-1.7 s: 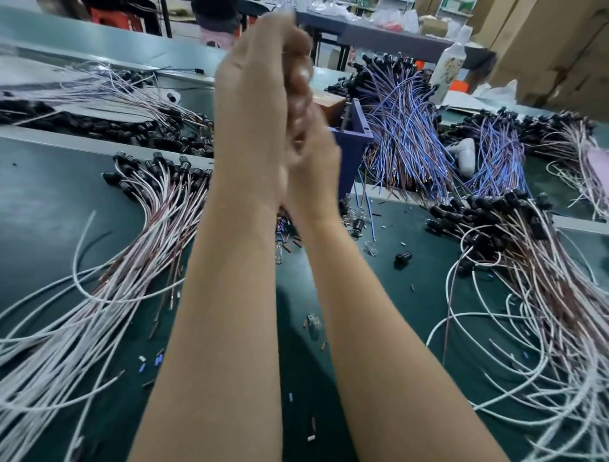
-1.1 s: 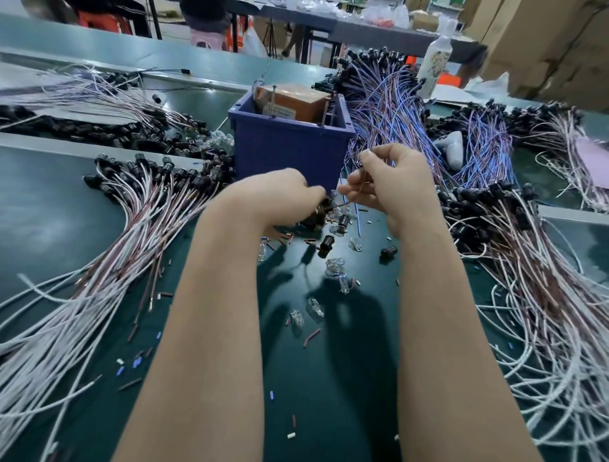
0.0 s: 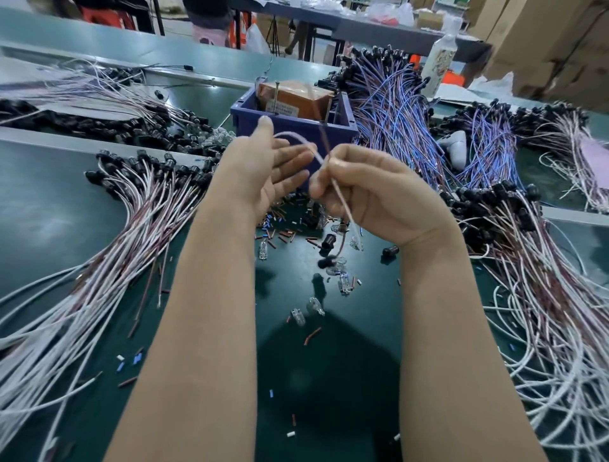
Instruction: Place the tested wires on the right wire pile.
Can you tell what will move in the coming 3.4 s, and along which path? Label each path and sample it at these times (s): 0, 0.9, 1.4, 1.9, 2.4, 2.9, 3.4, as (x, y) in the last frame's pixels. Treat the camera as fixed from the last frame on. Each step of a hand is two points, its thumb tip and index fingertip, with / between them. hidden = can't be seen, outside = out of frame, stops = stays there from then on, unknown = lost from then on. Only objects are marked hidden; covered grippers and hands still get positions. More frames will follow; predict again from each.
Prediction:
white and brown wire with black bulb socket: (338, 191) (308, 226) (306, 269) (300, 253) (303, 255) stops
left hand: (267, 120)/(297, 144) (317, 169)/(319, 189) (310, 174)/(319, 195) (268, 116)/(275, 115) (240, 132)/(247, 116) (226, 136)/(231, 117) (226, 138)/(231, 117)
right hand: (324, 171)/(325, 178) (338, 152)/(331, 153) (333, 151)/(331, 152) (345, 163)/(331, 154) (341, 165)/(336, 150) (341, 167)/(331, 149) (340, 169)/(328, 148)

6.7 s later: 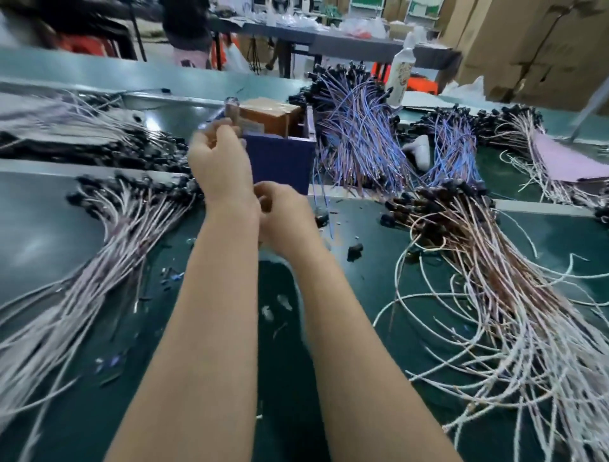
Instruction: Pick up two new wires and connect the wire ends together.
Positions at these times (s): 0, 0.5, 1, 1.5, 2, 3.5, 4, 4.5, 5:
white and brown wire with black bulb socket: hidden hidden hidden (268, 223) (268, 235) (291, 195) (276, 176) (284, 184) (272, 209)

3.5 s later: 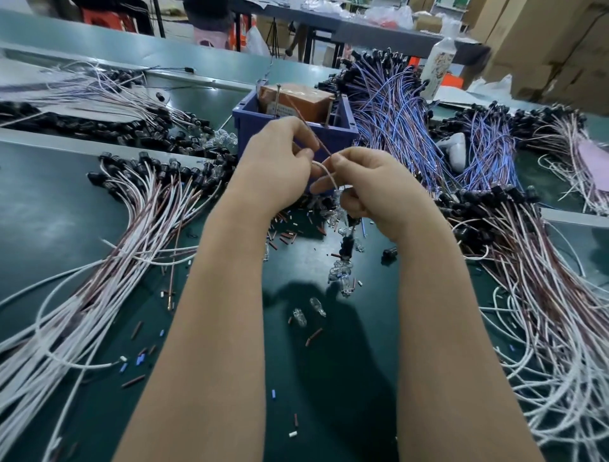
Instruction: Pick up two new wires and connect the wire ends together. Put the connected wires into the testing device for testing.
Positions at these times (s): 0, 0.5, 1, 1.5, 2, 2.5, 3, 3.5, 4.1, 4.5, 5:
white and brown wire with black bulb socket: (335, 189) (321, 167) (328, 176) (314, 203) (306, 231) (299, 167) (292, 220) (298, 224) stops
left hand: (310, 150)/(320, 147) (259, 100)/(280, 123) (339, 192)/(331, 218) (299, 132)/(317, 150) (276, 136)/(290, 146) (254, 91)/(262, 98) (261, 140)/(263, 122) (266, 147)/(272, 127) (270, 153)/(279, 134) stops
right hand: (330, 160)/(320, 174) (336, 179)/(332, 194) (341, 154)/(323, 174) (318, 167)/(316, 186) (341, 137)/(316, 151) (342, 129)/(325, 135) (330, 182)/(335, 159) (326, 178)/(327, 158) (327, 178)/(322, 158) (328, 179)/(320, 158) (325, 180)/(316, 167)

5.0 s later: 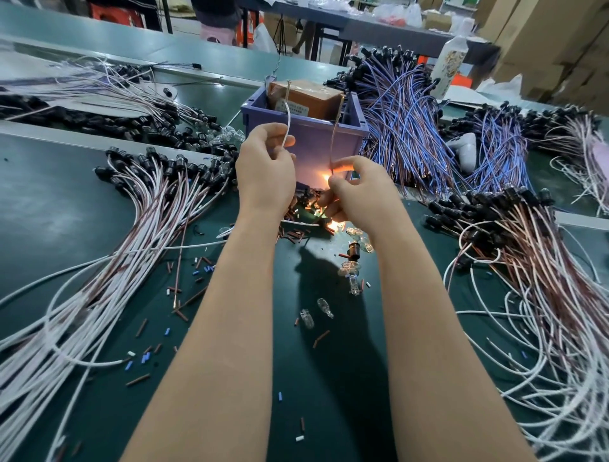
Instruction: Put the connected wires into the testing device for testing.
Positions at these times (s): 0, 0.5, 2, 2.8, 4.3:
white and brown wire with black bulb socket: (304, 224) (291, 216) outside hidden hidden
left hand: (275, 152)/(286, 128) (240, 135)/(250, 125) outside (384, 133)/(402, 121) (391, 201)/(394, 230)
right hand: (334, 179)/(326, 165) (320, 209)/(295, 203) outside (383, 207)/(377, 204) (369, 152)/(351, 163)

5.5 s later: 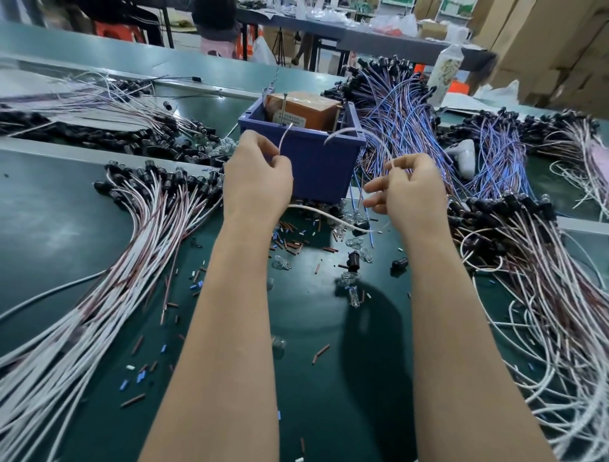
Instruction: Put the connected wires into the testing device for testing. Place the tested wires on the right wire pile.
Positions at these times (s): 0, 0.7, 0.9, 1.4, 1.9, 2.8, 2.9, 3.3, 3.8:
white and brown wire with black bulb socket: (319, 212) (315, 210) (323, 215) (335, 213) (329, 204) (322, 198) (322, 198) (366, 219) (365, 172)
left hand: (275, 155)/(276, 150) (276, 161)/(285, 151) (289, 163)/(298, 157) (302, 162)/(305, 161) (293, 159)/(300, 155) (279, 161)/(299, 158) (279, 161)/(297, 157) (356, 223)/(343, 241) (350, 161)/(362, 169)
right hand: (400, 173)/(388, 165) (384, 181)/(374, 180) (386, 179)/(378, 161) (388, 170)/(374, 151) (384, 176)/(388, 147) (376, 177)/(382, 146) (376, 174)/(381, 145) (436, 160)/(433, 162) (383, 164)/(372, 195)

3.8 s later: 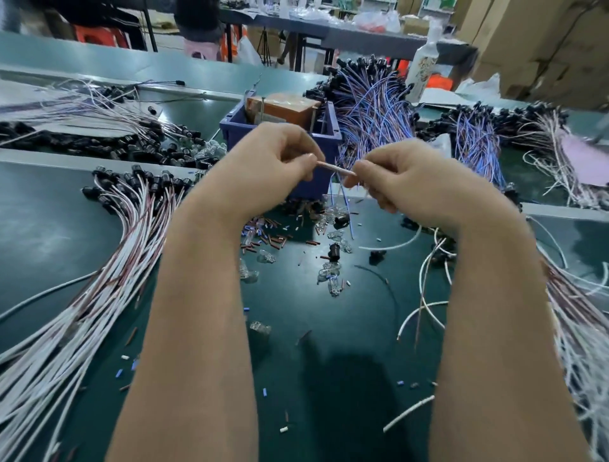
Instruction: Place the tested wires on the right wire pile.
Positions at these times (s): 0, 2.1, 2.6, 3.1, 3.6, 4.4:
white and brown wire with black bulb socket: hidden hidden (275, 201) (290, 201) (212, 95) (301, 188)
pair of white and brown socket wires: hidden hidden (335, 150) (343, 159) (271, 261) (275, 271)

